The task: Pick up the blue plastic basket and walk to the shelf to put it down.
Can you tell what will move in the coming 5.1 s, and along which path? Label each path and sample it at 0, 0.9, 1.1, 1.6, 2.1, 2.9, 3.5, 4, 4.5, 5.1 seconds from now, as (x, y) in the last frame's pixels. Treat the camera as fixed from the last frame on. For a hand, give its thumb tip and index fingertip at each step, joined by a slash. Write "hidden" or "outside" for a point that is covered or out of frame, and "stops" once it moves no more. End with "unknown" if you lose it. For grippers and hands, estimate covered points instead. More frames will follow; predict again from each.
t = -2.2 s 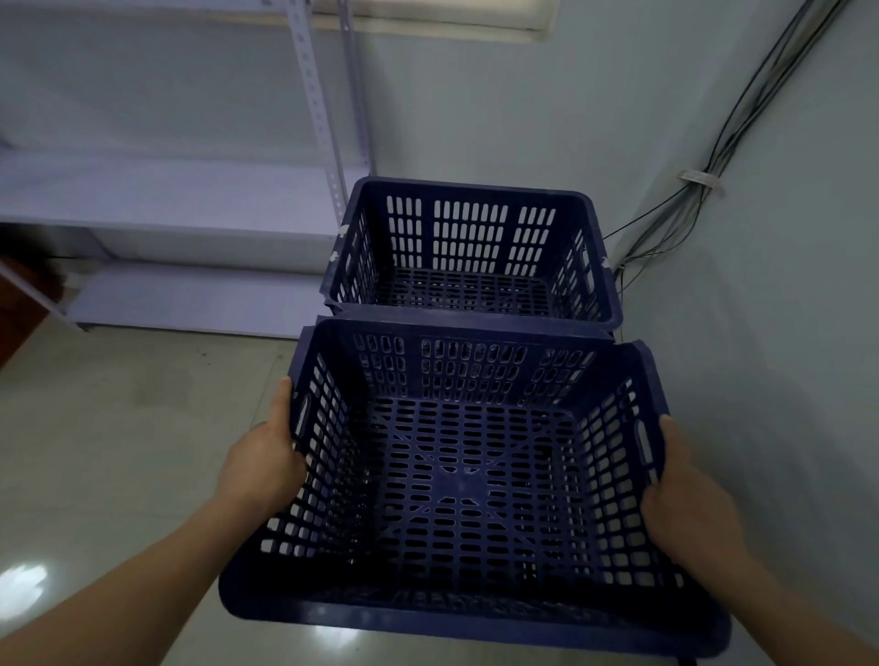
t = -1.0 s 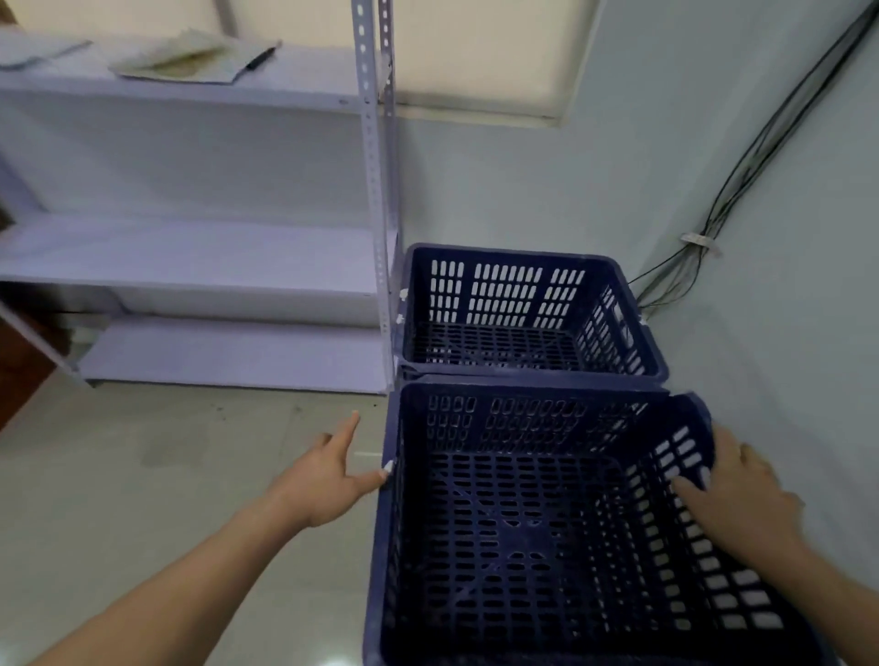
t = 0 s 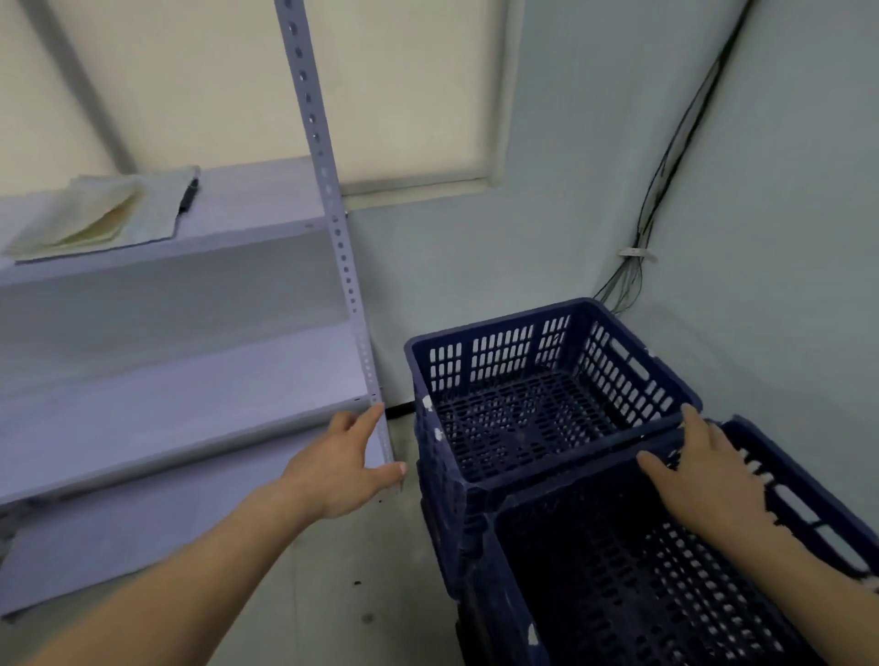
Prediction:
blue plastic basket with white marks: (538, 398) (538, 398) (538, 398) (538, 398) (519, 394) (518, 399) (511, 387) (511, 385) (509, 384) (510, 374)
left hand: (406, 460)/(380, 395) (405, 371)/(418, 319) (430, 346)/(442, 299) (467, 325)/(476, 290) (487, 335)/(493, 318) (482, 338)/(495, 316) (483, 329)/(495, 299) (480, 332)/(505, 299) stops
right hand: (634, 448)/(690, 403) (622, 482)/(716, 463) (614, 447)/(699, 429) (573, 404)/(640, 389) (552, 432)/(612, 430) (557, 467)/(607, 448) (555, 455)/(611, 433) (556, 452)/(611, 434) (553, 450)/(607, 435) (556, 433)/(606, 425)

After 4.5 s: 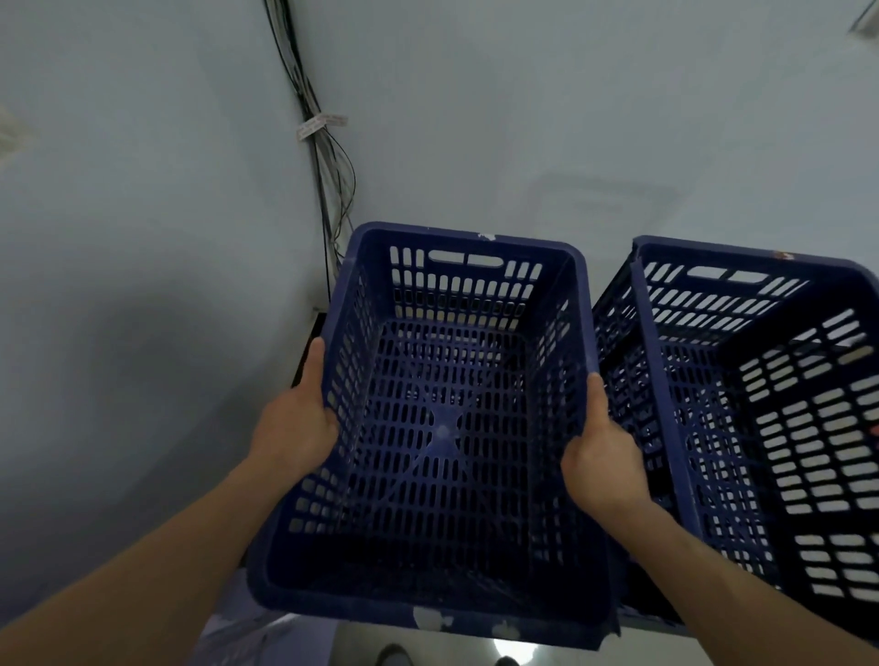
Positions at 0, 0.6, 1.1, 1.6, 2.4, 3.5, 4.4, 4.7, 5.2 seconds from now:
blue plastic basket with broken rim: (755, 433) (755, 433) (755, 433) (755, 433) (744, 456) (748, 454) (762, 447) (760, 444) (770, 451)
left hand: (326, 408)/(306, 335) (347, 409)/(324, 341) (462, 411)/(423, 331) (695, 452)/(638, 377) (665, 486)/(624, 411) (661, 481)/(655, 398) (690, 557)/(669, 468) stops
right hand: (577, 441)/(607, 372) (582, 431)/(602, 365) (726, 428)/(755, 358) outside outside outside outside outside outside

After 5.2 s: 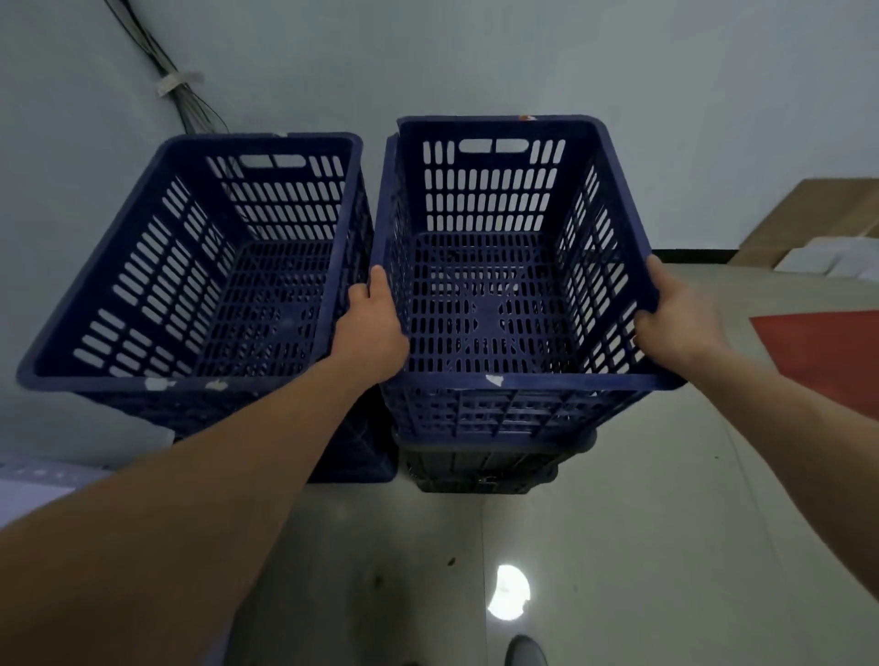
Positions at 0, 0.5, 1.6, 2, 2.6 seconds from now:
left hand: (394, 331)/(368, 262) (387, 332)/(365, 266) (383, 294)/(368, 269) (388, 306)/(363, 234) (394, 301)/(365, 228)
right hand: (647, 316)/(635, 262) (649, 320)/(637, 263) (625, 283)/(647, 266) (627, 293)/(634, 221) (627, 296)/(640, 222)

